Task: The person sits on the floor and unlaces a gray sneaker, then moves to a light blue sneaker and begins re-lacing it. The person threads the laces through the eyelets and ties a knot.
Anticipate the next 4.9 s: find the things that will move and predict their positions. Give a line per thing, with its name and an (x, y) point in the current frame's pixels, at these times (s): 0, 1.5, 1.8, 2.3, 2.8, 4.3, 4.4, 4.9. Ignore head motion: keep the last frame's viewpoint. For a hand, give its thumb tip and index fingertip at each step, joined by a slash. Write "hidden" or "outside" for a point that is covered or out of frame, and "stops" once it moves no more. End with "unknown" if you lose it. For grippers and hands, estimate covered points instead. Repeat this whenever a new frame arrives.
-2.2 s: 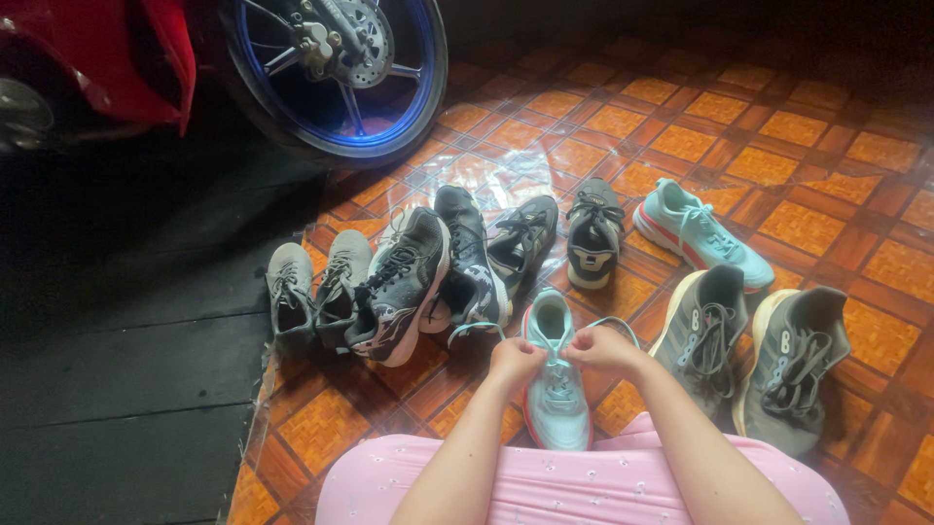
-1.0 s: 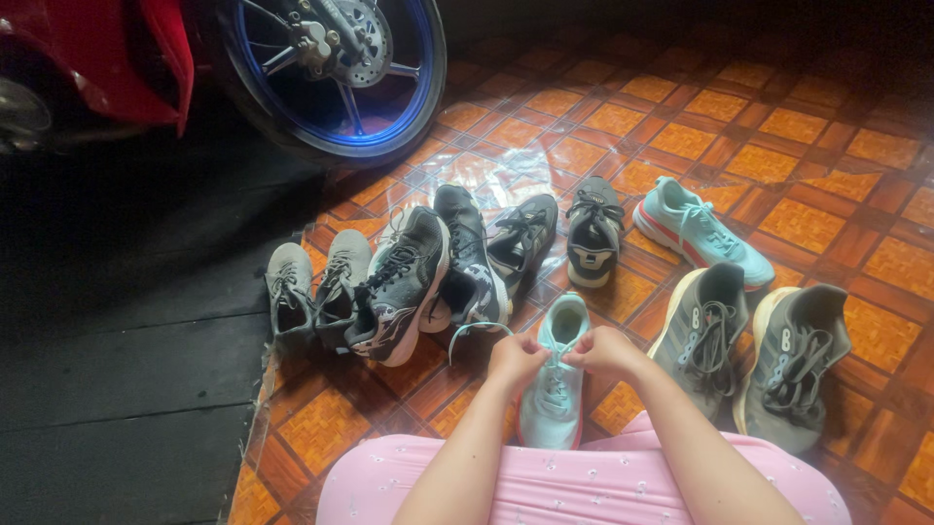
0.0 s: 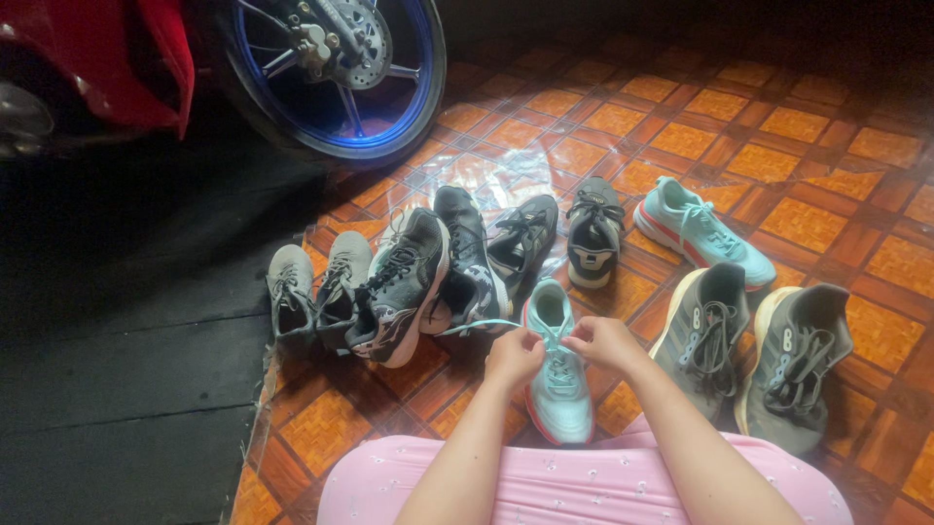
light blue sneaker with laces: (558, 365) (557, 364) (547, 360) (538, 373) (552, 370) stops
left hand: (543, 345)/(538, 342) (547, 348)/(538, 347) (513, 335)/(509, 335) (529, 344)/(525, 341) (542, 348)/(534, 349) (534, 345)/(533, 342) (529, 347)/(533, 340) (500, 348)/(508, 346)
right hand: (564, 343)/(575, 340) (567, 345)/(572, 340) (617, 328)/(624, 326) (557, 363)/(580, 367) (559, 350)/(567, 346) (561, 345)/(564, 341) (563, 345)/(563, 340) (573, 344)/(561, 340)

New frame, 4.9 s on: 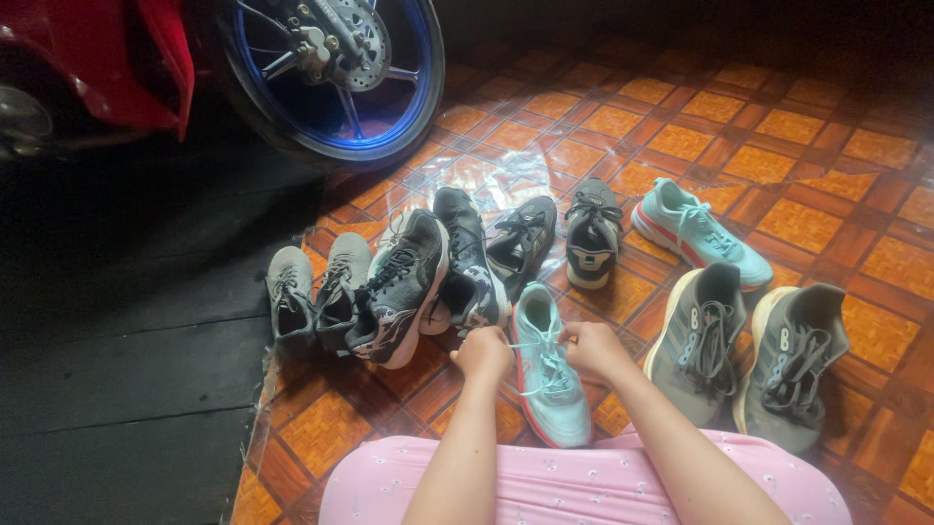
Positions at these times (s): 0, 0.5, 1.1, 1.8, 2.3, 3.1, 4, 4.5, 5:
left hand: (499, 347)/(507, 345) (485, 339)/(491, 339) (546, 344)/(544, 314) (531, 347)/(539, 330) (530, 345)/(541, 331) (536, 350)/(537, 335) (544, 343)/(530, 335) (538, 344)/(525, 330) (542, 346)/(538, 340)
right hand: (571, 343)/(560, 339) (574, 343)/(569, 339) (563, 335)/(555, 324) (551, 350)/(546, 339) (549, 340)/(551, 336) (548, 347)/(545, 338) (551, 346)/(544, 337) (555, 340)/(543, 338) (567, 326)/(563, 321)

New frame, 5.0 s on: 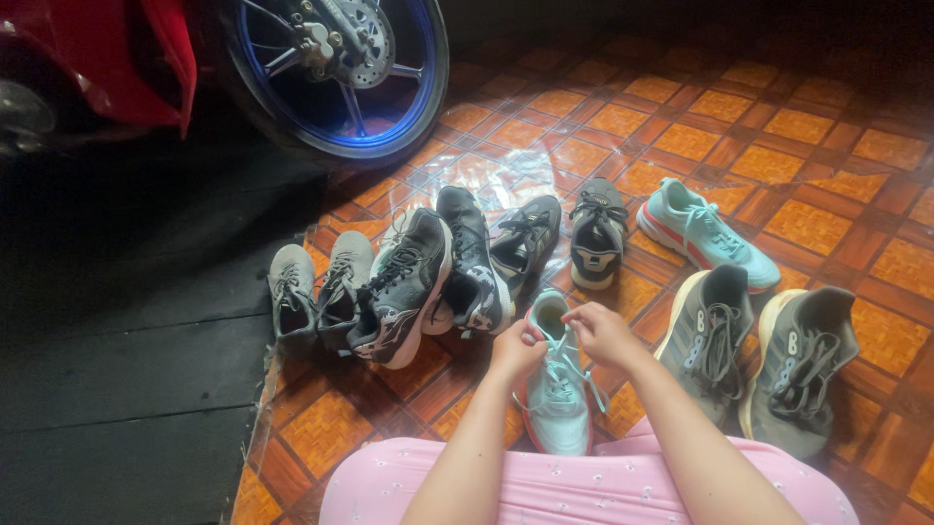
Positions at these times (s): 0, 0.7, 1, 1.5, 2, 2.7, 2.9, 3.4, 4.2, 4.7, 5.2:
left hand: (544, 345)/(540, 339) (545, 355)/(535, 347) (529, 356)/(530, 349) (556, 344)/(552, 318) (557, 354)/(560, 338) (556, 349)/(562, 339) (558, 346)/(562, 339) (557, 344)/(561, 340) (558, 349)/(556, 344) (558, 348)/(559, 339) (547, 340)/(547, 335)
right hand: (569, 326)/(565, 320) (555, 343)/(579, 347) (561, 342)/(578, 343) (571, 345)/(573, 345) (574, 343)/(578, 341) (569, 340)/(572, 345) (569, 341)/(569, 336) (567, 339)/(566, 345) (573, 343)/(569, 346) (570, 344)/(569, 345) (563, 338)/(572, 344)

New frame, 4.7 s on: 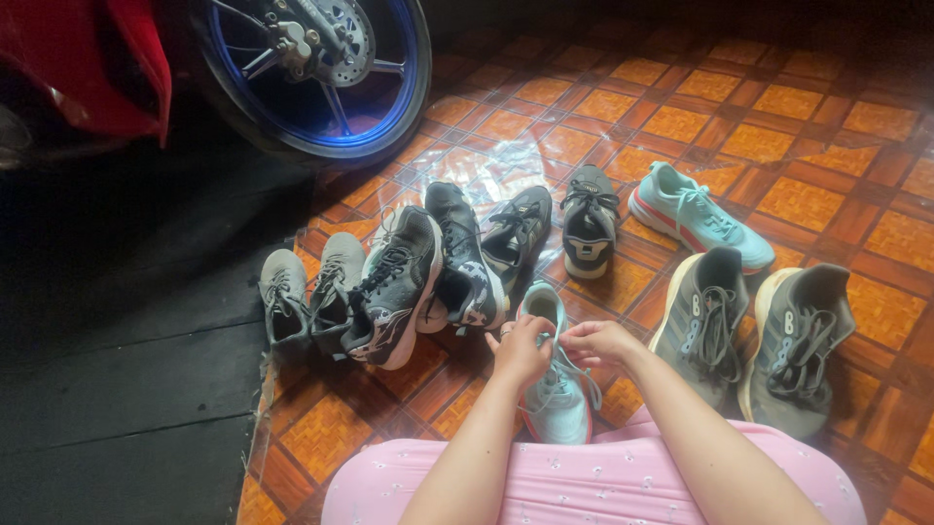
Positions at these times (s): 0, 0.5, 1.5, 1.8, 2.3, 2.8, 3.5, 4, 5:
left hand: (551, 344)/(553, 335) (541, 337)/(540, 331) (537, 351)/(529, 345) (522, 331)/(522, 332) (525, 354)/(512, 344) (532, 328)/(528, 329) (532, 329)/(529, 325) (531, 331)/(526, 327) (531, 336)/(529, 334)
right hand: (564, 339)/(563, 340) (556, 333)/(566, 339) (561, 351)/(566, 352) (567, 327)/(570, 336) (573, 345)/(579, 338) (555, 328)/(559, 323) (551, 329)/(554, 324) (555, 332)/(548, 325) (543, 335)/(543, 316)

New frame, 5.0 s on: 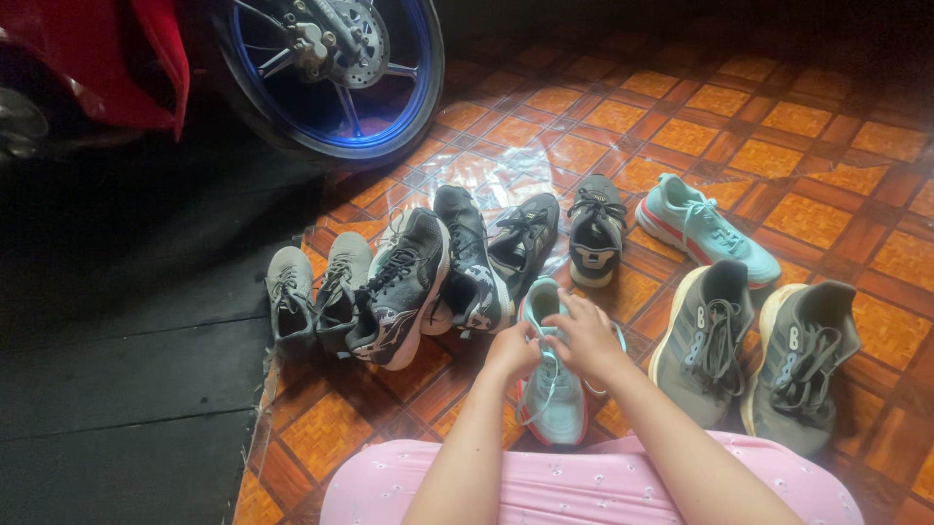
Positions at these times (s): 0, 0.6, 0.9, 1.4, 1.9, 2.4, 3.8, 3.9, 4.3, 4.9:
left hand: (536, 342)/(534, 340) (535, 341)/(533, 342) (535, 340)/(533, 341) (535, 339)/(530, 340) (518, 355)/(538, 344) (539, 333)/(507, 319) (539, 354)/(533, 355) stops
right hand: (548, 341)/(549, 322) (548, 342)/(548, 336) (551, 342)/(550, 335) (548, 342)/(544, 334) (554, 339)/(545, 329) (561, 359)/(577, 344) (554, 347)/(566, 356) (554, 348)/(566, 355) (557, 346)/(561, 354) (563, 350)/(571, 351)

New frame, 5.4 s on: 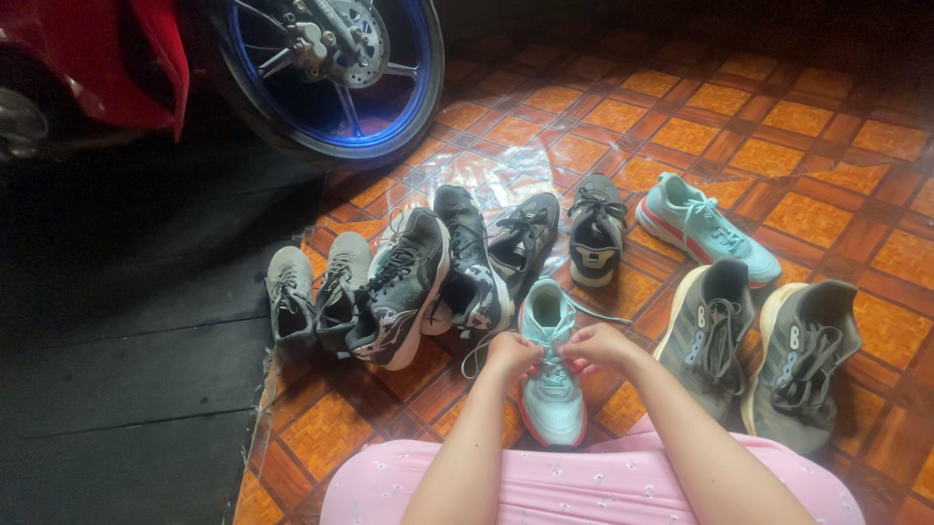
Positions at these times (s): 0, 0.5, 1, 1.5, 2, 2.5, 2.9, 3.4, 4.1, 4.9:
left hand: (543, 352)/(535, 355) (534, 354)/(532, 358) (538, 357)/(534, 357) (520, 360)/(514, 366) (533, 353)/(529, 354) (520, 364)/(496, 365) (532, 365)/(519, 362) (532, 357)/(530, 364) (538, 341)/(530, 343) (514, 374)/(505, 359)
right hand: (561, 350)/(567, 354) (562, 353)/(570, 359) (560, 352)/(568, 357) (575, 356)/(581, 353) (561, 356)/(572, 356) (598, 357)/(611, 353) (573, 365)/(583, 348) (574, 356)/(580, 352) (570, 330)/(581, 326) (598, 366)/(601, 356)

